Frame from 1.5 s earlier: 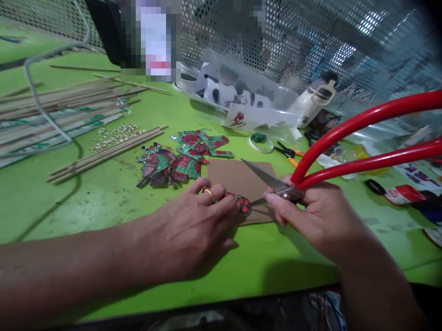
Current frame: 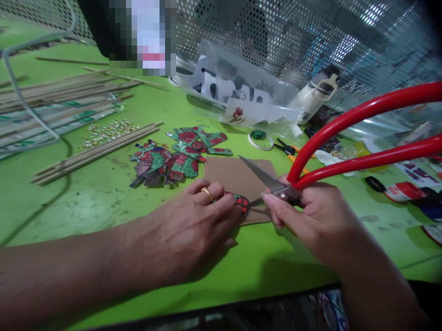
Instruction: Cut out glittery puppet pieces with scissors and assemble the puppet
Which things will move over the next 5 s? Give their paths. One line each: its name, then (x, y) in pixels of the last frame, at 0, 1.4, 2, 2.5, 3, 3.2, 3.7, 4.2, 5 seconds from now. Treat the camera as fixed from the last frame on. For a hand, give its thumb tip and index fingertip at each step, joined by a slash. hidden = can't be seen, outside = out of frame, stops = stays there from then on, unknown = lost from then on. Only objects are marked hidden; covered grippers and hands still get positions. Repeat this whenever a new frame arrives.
scissors with red and yellow handles: (291, 191) (275, 184) (275, 195) (310, 162) (297, 157) (297, 156) (296, 156) (297, 162) (303, 163)
small red and green glittery puppet limb: (236, 203) (237, 202) (237, 202) (237, 204) (230, 202) (229, 199) (227, 200) (225, 197) (222, 195)
left hand: (239, 237)/(245, 214) (239, 234)/(236, 220) (237, 232)/(239, 218) (237, 231)/(239, 217) (225, 208)/(227, 202) (222, 202)/(226, 192) (222, 204)/(231, 195) (224, 200)/(233, 195) (214, 190)/(229, 188)
right hand: (264, 196)/(284, 224) (255, 188)/(269, 209) (256, 197)/(271, 222) (282, 162)/(284, 184) (276, 155)/(282, 171) (272, 157)/(280, 170) (271, 162)/(281, 180) (274, 169)/(285, 187) (281, 170)/(293, 185)

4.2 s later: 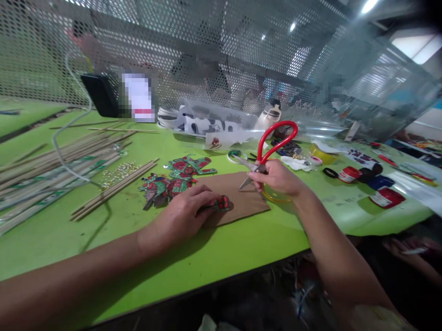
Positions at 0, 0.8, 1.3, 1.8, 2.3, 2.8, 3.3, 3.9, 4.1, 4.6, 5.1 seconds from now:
scissors with red and yellow handles: (260, 168) (265, 168) (265, 169) (264, 169) (263, 169) (265, 168) (266, 169) (271, 164) (275, 159) (270, 165) (266, 168)
small red and green glittery puppet limb: (216, 204) (215, 203) (214, 200) (200, 178) (176, 154) (198, 165) (188, 160) (197, 159) (212, 154) (161, 147) (156, 156)
left hand: (216, 206)/(222, 201) (207, 200)/(219, 197) (206, 198)/(218, 194) (199, 177)/(202, 167) (180, 152)/(180, 143) (195, 164)/(198, 155) (183, 167)/(188, 151) (192, 161)/(197, 155) (205, 157)/(213, 154) (158, 147)/(165, 145) (154, 156)/(159, 151)
right hand: (247, 176)/(258, 188) (252, 176)/(263, 185) (252, 176)/(263, 185) (251, 179)/(263, 188) (249, 179)/(261, 185) (252, 176)/(263, 186) (252, 177)/(263, 187) (257, 170)/(267, 182) (259, 164)/(267, 179) (254, 169)/(266, 186) (251, 173)/(262, 190)

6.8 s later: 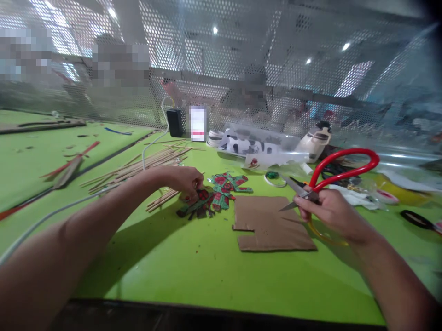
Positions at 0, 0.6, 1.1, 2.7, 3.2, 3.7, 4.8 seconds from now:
scissors with red and yellow handles: (311, 195) (308, 196) (301, 199) (297, 217) stops
small red and green glittery puppet limb: hidden (197, 192) (204, 189) (268, 236) (254, 229) (250, 224) (245, 227)
glittery red, green and dark puppet body: (199, 205) (199, 205) (209, 197) (260, 250) (247, 241) (246, 236) (241, 239)
right hand: (292, 199)/(304, 218) (290, 199)/(301, 214) (290, 201)/(290, 200) outside (363, 163)/(365, 160) (354, 175)/(355, 173) (362, 179)/(364, 178)

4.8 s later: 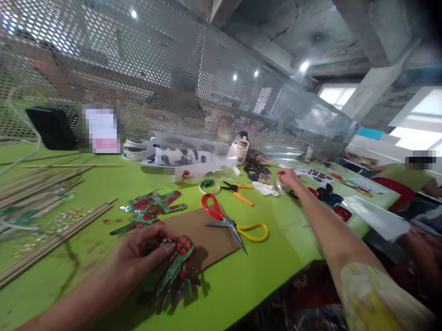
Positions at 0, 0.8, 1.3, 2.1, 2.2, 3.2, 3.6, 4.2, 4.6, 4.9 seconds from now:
small red and green glittery puppet limb: (177, 260) (174, 251) (173, 246) (175, 243) (176, 243) (188, 227) (183, 222) (177, 226) (187, 238) (186, 221)
glittery red, green and dark puppet body: (171, 279) (171, 267) (171, 259) (175, 258) (174, 257) (170, 231) (164, 223) (163, 226) (174, 234) (167, 236)
right hand: (272, 176)/(273, 174) (268, 178)/(270, 175) (265, 165)/(265, 168) (195, 217)/(200, 216) (195, 222)/(198, 221) (203, 221)/(205, 219) (197, 221)/(201, 218) (186, 244)/(192, 244) (197, 235)/(196, 240) (194, 226)/(197, 224)

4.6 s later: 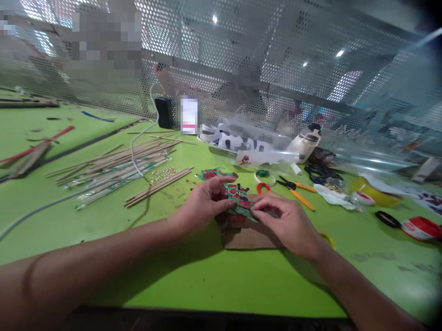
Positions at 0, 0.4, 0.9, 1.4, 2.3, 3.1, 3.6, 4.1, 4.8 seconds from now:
small red and green glittery puppet limb: (244, 210) (245, 195) (232, 201) (237, 221) (237, 227) (243, 232) (244, 237) (244, 238) (241, 234)
glittery red, green and dark puppet body: (233, 202) (228, 202) (226, 199) (229, 219) (236, 217) (236, 226) (234, 234) (234, 236) (234, 232)
left hand: (239, 201)/(237, 182) (232, 193)/(232, 180) (231, 189)/(229, 203) (236, 204)/(236, 216) (242, 211)/(241, 223) (244, 216)/(246, 229) (246, 217)/(245, 229) (245, 219)/(242, 231) (245, 218)/(242, 232)
right hand: (255, 210)/(253, 214) (254, 200)/(255, 201) (248, 213)/(248, 218) (250, 211)/(252, 212) (248, 215)/(246, 214) (250, 216)/(249, 215) (250, 216)/(249, 215) (251, 216)/(251, 211) (251, 216)/(253, 218)

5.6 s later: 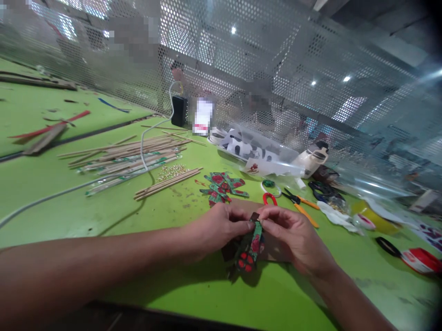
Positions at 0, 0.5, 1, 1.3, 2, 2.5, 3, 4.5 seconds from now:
small red and green glittery puppet limb: (251, 248) (252, 249) (251, 243) (249, 245) (242, 248) (239, 248) (240, 251) (237, 238)
glittery red, green and dark puppet body: (240, 246) (240, 247) (238, 241) (236, 243) (250, 229) (247, 230) (249, 233) (252, 198)
left hand: (264, 231)/(256, 238) (263, 229)/(255, 237) (259, 224)/(248, 235) (261, 221)/(252, 235) (252, 225)/(250, 242) (252, 226)/(251, 240) (254, 230)/(253, 246) (259, 206)/(250, 200)
right hand: (261, 222)/(261, 221) (260, 220)/(260, 220) (263, 219)/(261, 225) (264, 223)/(262, 228) (263, 225)/(261, 231) (267, 228)/(260, 230) (265, 228)/(264, 227) (257, 228)/(259, 230)

